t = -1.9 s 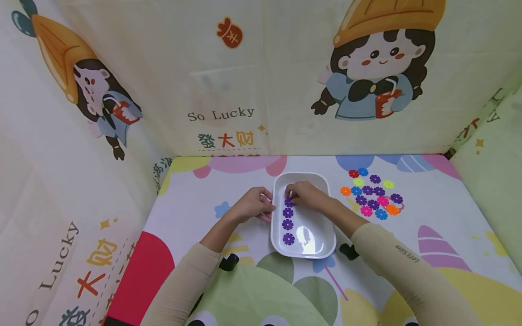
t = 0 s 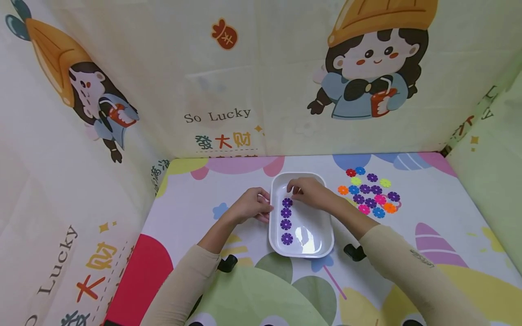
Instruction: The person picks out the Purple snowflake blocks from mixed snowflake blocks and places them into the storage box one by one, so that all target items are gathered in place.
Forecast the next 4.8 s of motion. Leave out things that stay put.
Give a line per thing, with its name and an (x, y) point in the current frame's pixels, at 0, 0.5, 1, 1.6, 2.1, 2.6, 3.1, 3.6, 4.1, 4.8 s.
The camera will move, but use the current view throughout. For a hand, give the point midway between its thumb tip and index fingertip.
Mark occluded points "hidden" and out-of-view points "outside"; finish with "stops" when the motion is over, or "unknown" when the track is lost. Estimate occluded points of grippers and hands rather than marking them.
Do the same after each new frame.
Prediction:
purple snowflake block: (359, 199) (359, 199) (359, 199) (359, 199) (358, 198) (358, 197) (357, 198) (354, 192) (341, 187) (307, 187)
right hand: (290, 196) (312, 186) (342, 190) (360, 197) (359, 200) (359, 200) (360, 199) (357, 194) (342, 187) (306, 186)

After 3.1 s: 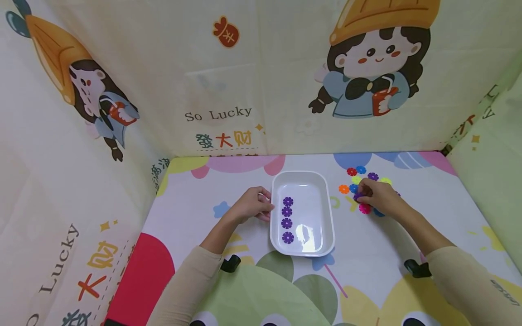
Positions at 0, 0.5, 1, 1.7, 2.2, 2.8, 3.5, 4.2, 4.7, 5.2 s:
purple snowflake block: (358, 197) (355, 191) (342, 186) (308, 186) (294, 189) (292, 191) stops
right hand: (361, 198) (358, 193) (343, 186) (307, 185) (293, 190) stops

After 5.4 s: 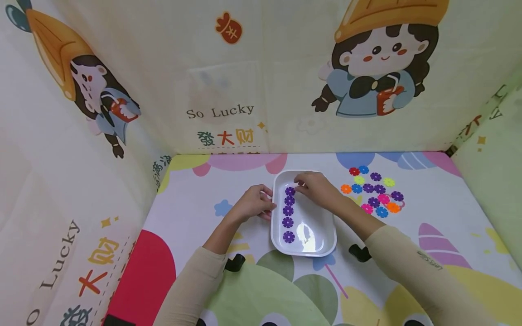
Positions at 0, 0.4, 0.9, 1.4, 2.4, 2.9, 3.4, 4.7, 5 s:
purple snowflake block: (374, 202) (374, 202) (374, 202) (374, 202) (373, 201) (373, 200) (373, 200) (353, 190) (339, 190)
right hand: (296, 188) (312, 185) (351, 186) (371, 197) (373, 203) (373, 203) (374, 203) (353, 193) (339, 191)

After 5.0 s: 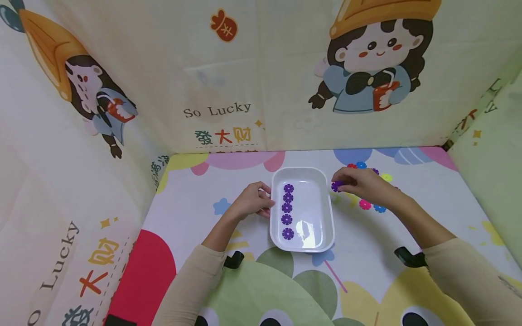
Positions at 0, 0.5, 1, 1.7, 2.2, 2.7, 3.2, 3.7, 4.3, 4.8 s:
purple snowflake block: (337, 187) (317, 198) (307, 210) (302, 226) (302, 230) (304, 232) stops
right hand: (337, 188) (316, 198) (304, 213) (299, 228) (299, 231) (300, 234) (299, 235) (301, 223) (335, 196) (381, 187)

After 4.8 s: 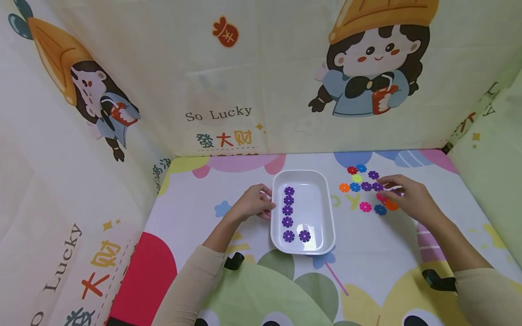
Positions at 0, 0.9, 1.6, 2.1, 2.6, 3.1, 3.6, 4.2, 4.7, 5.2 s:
purple snowflake block: (396, 192) (395, 193) (396, 192) (397, 193) (389, 187) (362, 186) (337, 191) (314, 206) (304, 216) (302, 222)
right hand: (381, 189) (397, 194) (399, 194) (403, 193) (390, 186) (362, 187) (337, 192) (312, 207) (300, 219) (298, 223)

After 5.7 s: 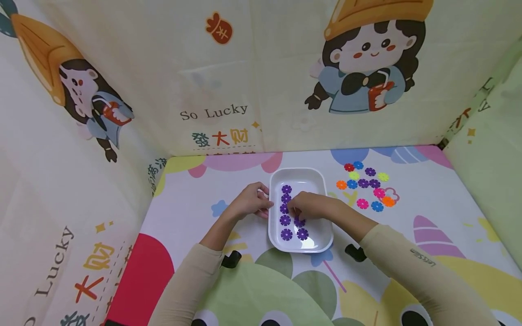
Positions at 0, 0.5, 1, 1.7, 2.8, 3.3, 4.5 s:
purple snowflake block: (363, 183) (363, 183) (363, 183) hidden (362, 183) (363, 182) (351, 177)
right hand: (296, 221) (296, 221) (299, 212) (343, 187) (362, 183) (363, 184) (352, 177)

